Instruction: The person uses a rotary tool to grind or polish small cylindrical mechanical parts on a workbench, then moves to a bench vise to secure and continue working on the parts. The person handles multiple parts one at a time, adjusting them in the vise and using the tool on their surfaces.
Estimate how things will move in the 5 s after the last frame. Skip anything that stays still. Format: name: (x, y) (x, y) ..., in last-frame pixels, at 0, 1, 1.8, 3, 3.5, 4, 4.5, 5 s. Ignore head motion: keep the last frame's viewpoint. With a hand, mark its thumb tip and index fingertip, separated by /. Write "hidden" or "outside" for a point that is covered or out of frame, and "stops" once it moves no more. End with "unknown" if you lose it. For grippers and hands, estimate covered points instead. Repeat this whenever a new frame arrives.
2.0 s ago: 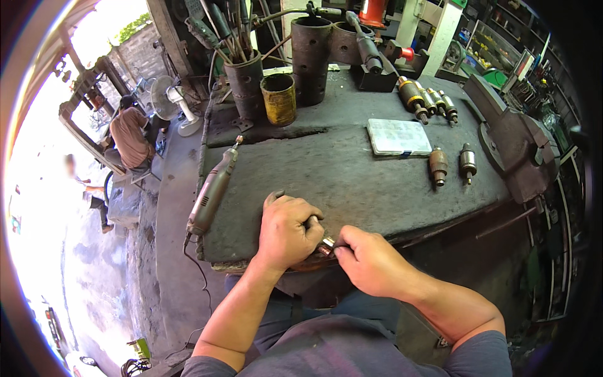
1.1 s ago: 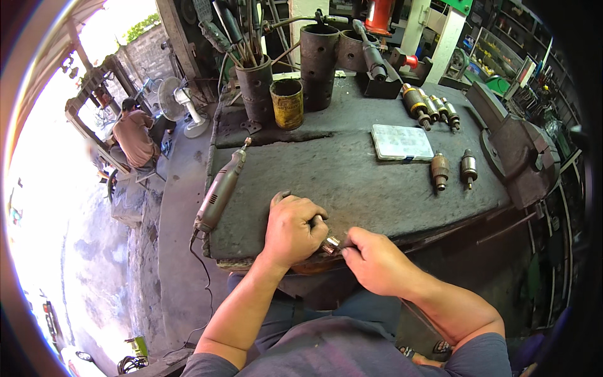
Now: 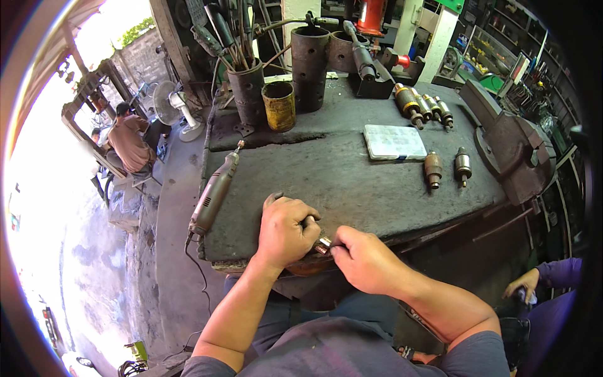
grey motor armature with copper commutator: (311, 235) (312, 224) (311, 220) (310, 217) (309, 231) (312, 233) (312, 246) (307, 235)
orange hacksaw blade: (400, 304) (397, 331) (389, 324) stops
left hand: (308, 219)/(313, 218) (308, 215)/(311, 211) (305, 197)/(303, 193) (310, 195)/(303, 193) (309, 218)/(307, 206) (308, 219)/(313, 208) (308, 238)/(311, 228) (306, 249)/(303, 218)
right hand: (334, 249)/(339, 251) (370, 303)/(370, 308) (370, 297)/(368, 302) (370, 293)/(370, 298) stops

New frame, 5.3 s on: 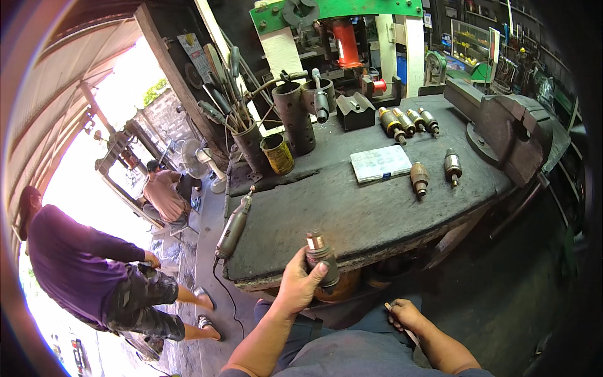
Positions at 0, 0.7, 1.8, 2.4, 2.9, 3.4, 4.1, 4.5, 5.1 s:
grey motor armature with copper commutator: (321, 261) (340, 268) (317, 232) (311, 225) (311, 225) (311, 225) (351, 239) (378, 250) (453, 159)
orange hacksaw blade: (411, 335) (410, 336) (407, 340) (387, 314) (359, 277) (281, 203) (270, 223) stops
left hand: (327, 263)/(322, 249) (335, 269)/(345, 255) (316, 242)/(324, 214) (356, 311)/(360, 294) (334, 291)/(337, 283) (276, 233)/(279, 209) (354, 244)/(348, 224) (379, 246)/(376, 233) (327, 241)/(314, 218)
right hand: (390, 309)/(389, 312) (389, 308)/(387, 311) (383, 309)/(385, 315) (351, 296)/(350, 290) (357, 290)/(356, 270) (359, 310)/(360, 289) (368, 300)/(372, 277) (374, 280)/(389, 252) (445, 171)/(451, 171)

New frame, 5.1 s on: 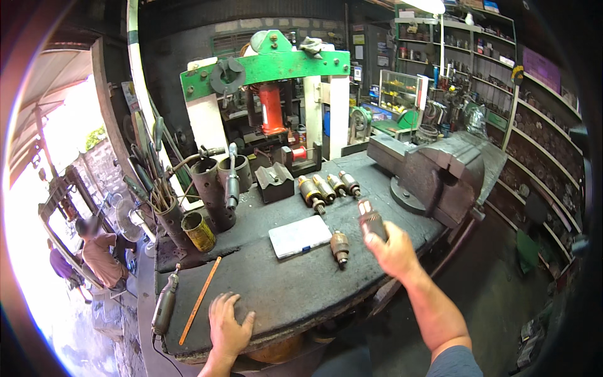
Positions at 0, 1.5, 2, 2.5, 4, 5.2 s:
grey motor armature with copper commutator: (372, 225) (366, 179) stops
silver cylindrical rotor with stepped end: (375, 228) (375, 228) (375, 228) (375, 233) (268, 333) (249, 305)
left hand: (256, 315)/(240, 295) (256, 321)/(242, 305) (255, 320)/(242, 305) (256, 317)/(244, 303) (264, 339)/(256, 318) (253, 317)/(247, 290)
right hand: (365, 237)/(373, 234) (364, 182)/(374, 181) (370, 183)/(378, 176) (363, 221)/(382, 221) (301, 347)/(294, 328) (303, 363)/(298, 351)

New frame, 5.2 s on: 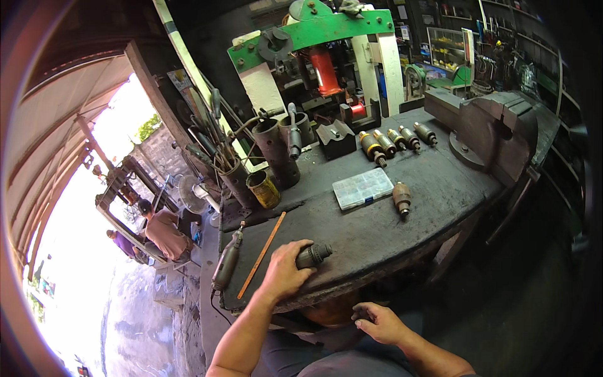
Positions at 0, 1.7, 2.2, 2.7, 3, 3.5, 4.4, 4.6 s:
grey corded rotary tool: (226, 262) (226, 262) (226, 262) (226, 262) (226, 262) (230, 254) (366, 306) (380, 302)
left hand: (313, 270)/(310, 243) (313, 264)/(293, 253) (312, 264)/(293, 252) (295, 264)/(305, 243) (286, 264)/(295, 237) (235, 262)/(221, 256) (362, 344)/(353, 306) (373, 347)/(368, 305)
right hand: (356, 323)/(353, 309) (364, 329)/(363, 317) (356, 339)/(354, 316) (346, 350)/(345, 301) (354, 356)/(355, 317) (353, 343)/(352, 306) (385, 291)/(376, 275) (405, 278)/(389, 268)

